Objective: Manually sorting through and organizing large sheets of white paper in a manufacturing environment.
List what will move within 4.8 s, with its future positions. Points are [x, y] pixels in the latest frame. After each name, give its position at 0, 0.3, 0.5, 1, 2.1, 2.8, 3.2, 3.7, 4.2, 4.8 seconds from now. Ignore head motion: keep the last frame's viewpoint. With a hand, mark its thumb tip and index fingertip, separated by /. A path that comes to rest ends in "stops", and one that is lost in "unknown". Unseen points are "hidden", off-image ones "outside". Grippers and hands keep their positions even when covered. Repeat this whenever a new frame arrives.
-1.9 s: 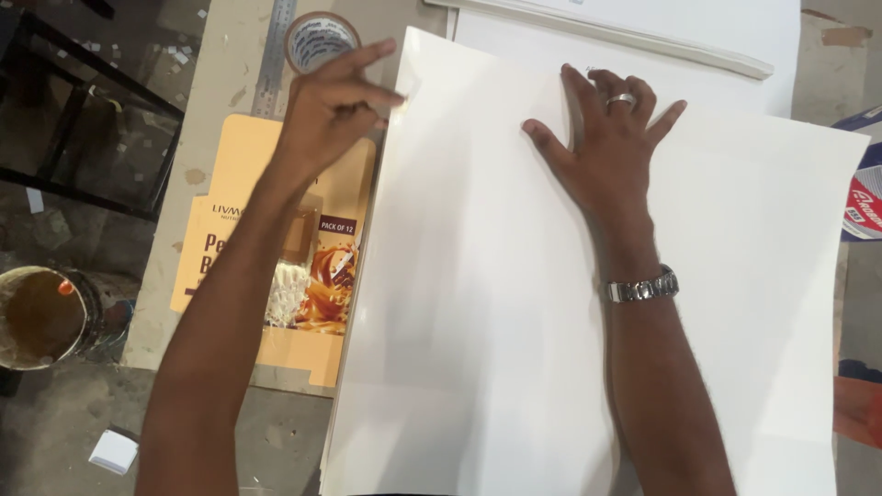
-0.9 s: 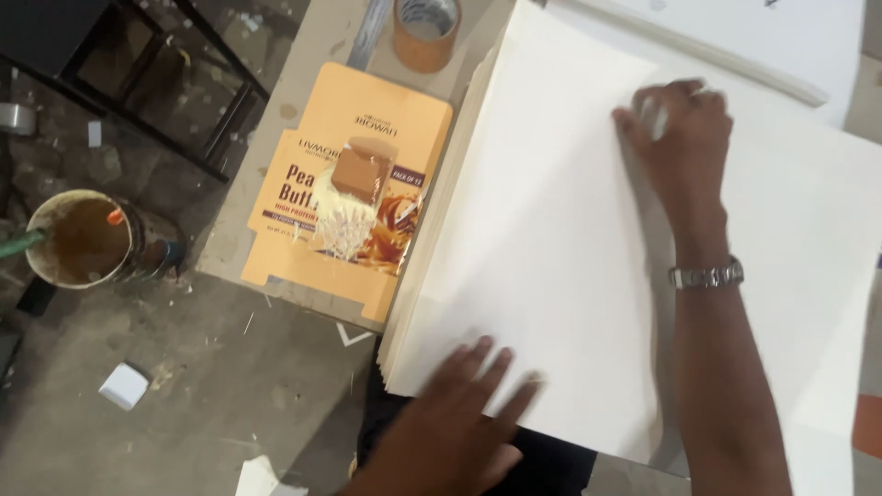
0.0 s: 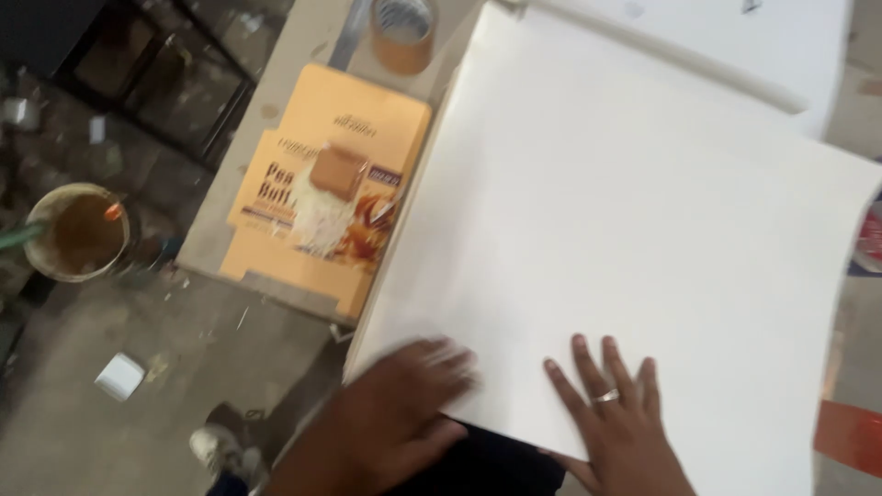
large white paper sheet: [627, 269] [615, 249] [623, 256] [764, 59] outside outside hidden hidden hidden hidden
left hand: [456, 446]/[467, 370] [337, 377]/[366, 346] [333, 409]/[360, 389] [517, 393]/[510, 376] [524, 319]/[524, 286] [521, 315]/[514, 287] [536, 310]/[529, 273] [549, 323]/[545, 249] [529, 306]/[515, 256] [338, 242]/[323, 206]
right hand: [539, 453]/[545, 354] [542, 451]/[555, 356] [555, 445]/[560, 352] [632, 214]/[631, 172] [610, 28]/[631, 7] [605, 53]/[624, 5] outside [618, 169]/[609, 133] [587, 206]/[581, 164] [546, 202]/[547, 183]

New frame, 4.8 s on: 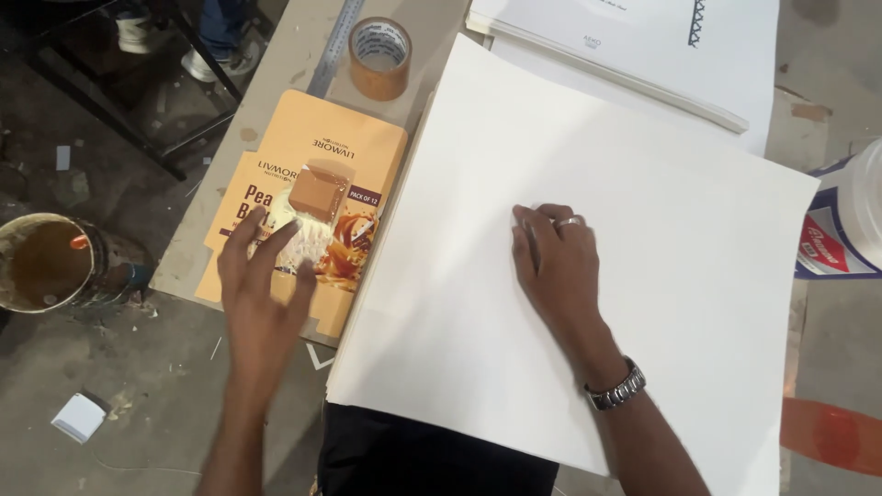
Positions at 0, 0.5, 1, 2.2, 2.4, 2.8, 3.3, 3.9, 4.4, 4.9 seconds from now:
left hand: [314, 270]/[299, 234] [313, 254]/[305, 222] [306, 268]/[303, 247] [445, 61]/[455, 47] [434, 66]/[450, 57] [442, 48]/[457, 37] [418, 113]/[437, 107] [358, 300]/[373, 296] [317, 376]/[344, 362] [320, 399]/[338, 401]
right hand: [520, 230]/[521, 211] [503, 247]/[520, 209] [502, 245]/[523, 203] [501, 244]/[524, 198] [500, 244]/[523, 197] [501, 244]/[522, 199] [500, 244]/[522, 196] [506, 245]/[528, 198] stops

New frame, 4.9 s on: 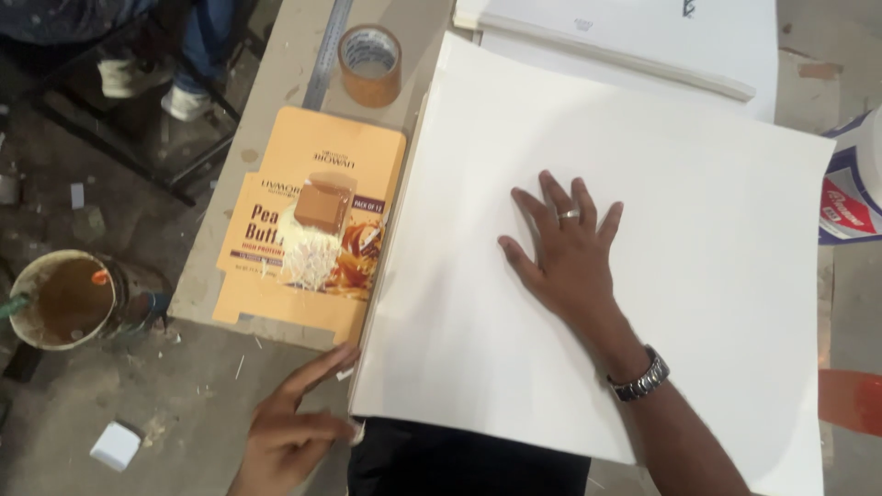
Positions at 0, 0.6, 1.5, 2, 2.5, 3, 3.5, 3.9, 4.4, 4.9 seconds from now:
left hand: [339, 414]/[354, 414] [418, 70]/[433, 42] [385, 227]/[397, 221] [337, 420]/[354, 428] [378, 180]/[397, 158] [418, 54]/[437, 42] [417, 60]/[437, 51] [386, 205]/[406, 192] [339, 414]/[357, 394] [342, 421]/[368, 401]

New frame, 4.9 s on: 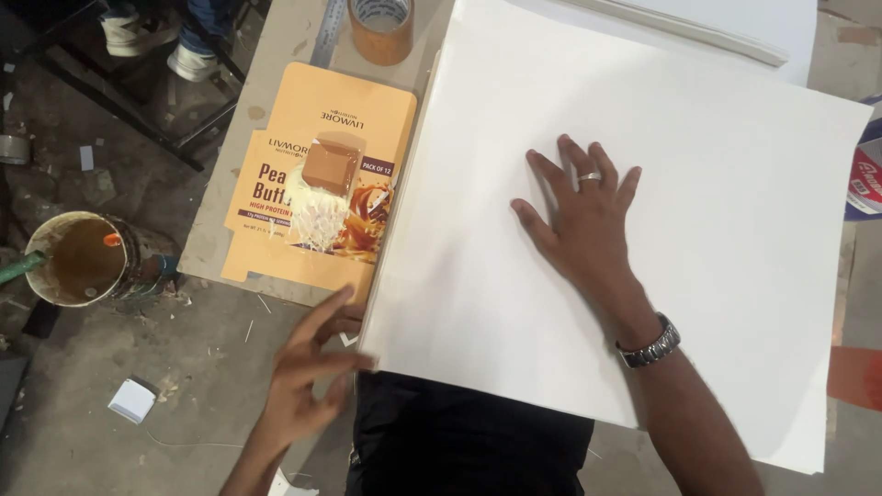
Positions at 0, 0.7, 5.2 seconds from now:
large white paper sheet: [620, 234] [601, 227] outside
left hand: [342, 380]/[369, 361] [493, 373]/[531, 326] unknown
right hand: [517, 208]/[535, 157] [544, 368]/[553, 288] outside

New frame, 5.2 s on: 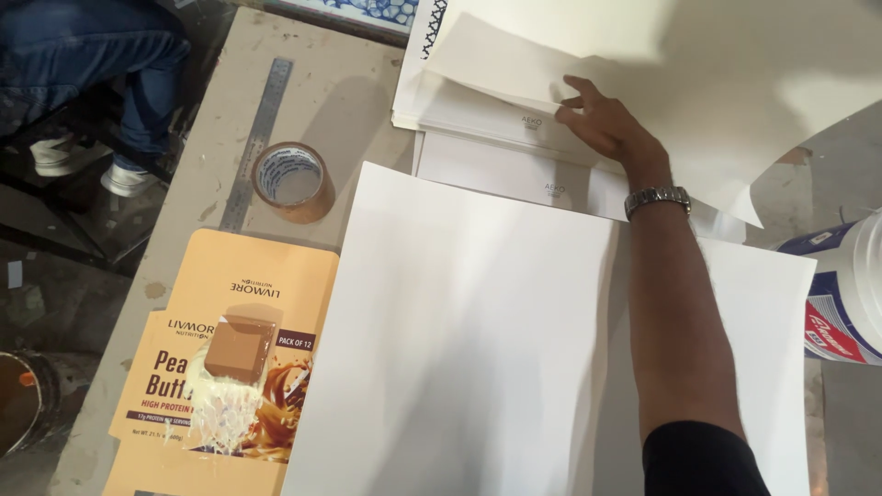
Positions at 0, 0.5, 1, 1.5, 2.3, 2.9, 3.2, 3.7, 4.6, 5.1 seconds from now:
large white paper sheet: [648, 55] [663, 25] hidden hidden hidden hidden hidden hidden hidden hidden
large white paper sheet: [558, 400] [558, 400] [558, 400] [558, 400] [558, 400] [558, 400] [547, 400] [545, 409] [552, 452] [565, 482]
right hand: [558, 116]/[574, 79] [567, 120]/[571, 75] [469, 389]/[466, 356] [468, 406]/[466, 361] [469, 409]/[469, 362] [453, 409]/[467, 352] [582, 244]/[622, 208] [615, 230]/[638, 227] [600, 228]/[597, 210] [470, 296]/[478, 254]

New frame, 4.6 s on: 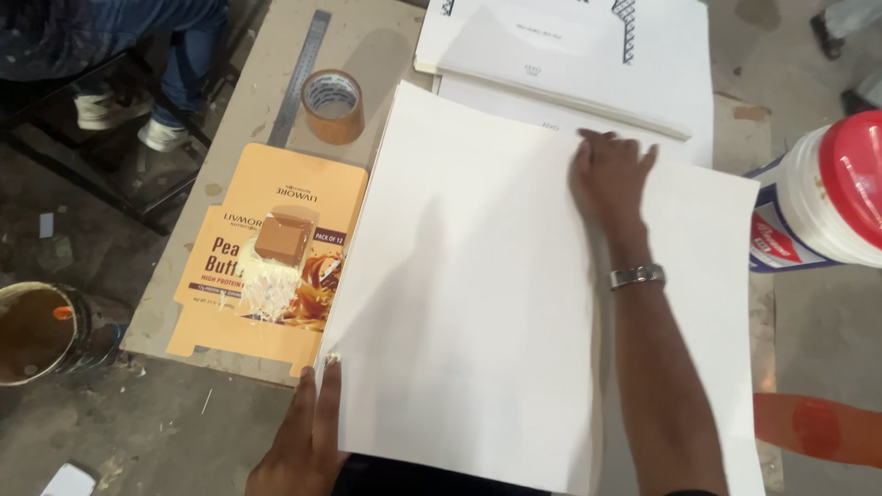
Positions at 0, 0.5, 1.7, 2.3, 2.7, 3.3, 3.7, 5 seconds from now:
left hand: [330, 423]/[330, 365] [347, 456]/[347, 358] [411, 131]/[410, 95] [402, 121]/[411, 98] [393, 123]/[407, 107] [350, 283]/[366, 269] [307, 410]/[330, 414] [288, 429]/[323, 433]
right hand: [585, 150]/[583, 141] [485, 189]/[492, 156] [450, 217]/[472, 182] [451, 218]/[472, 183] [451, 218]/[472, 182] [456, 214]/[475, 180] [463, 214]/[479, 184] [461, 217]/[474, 188]

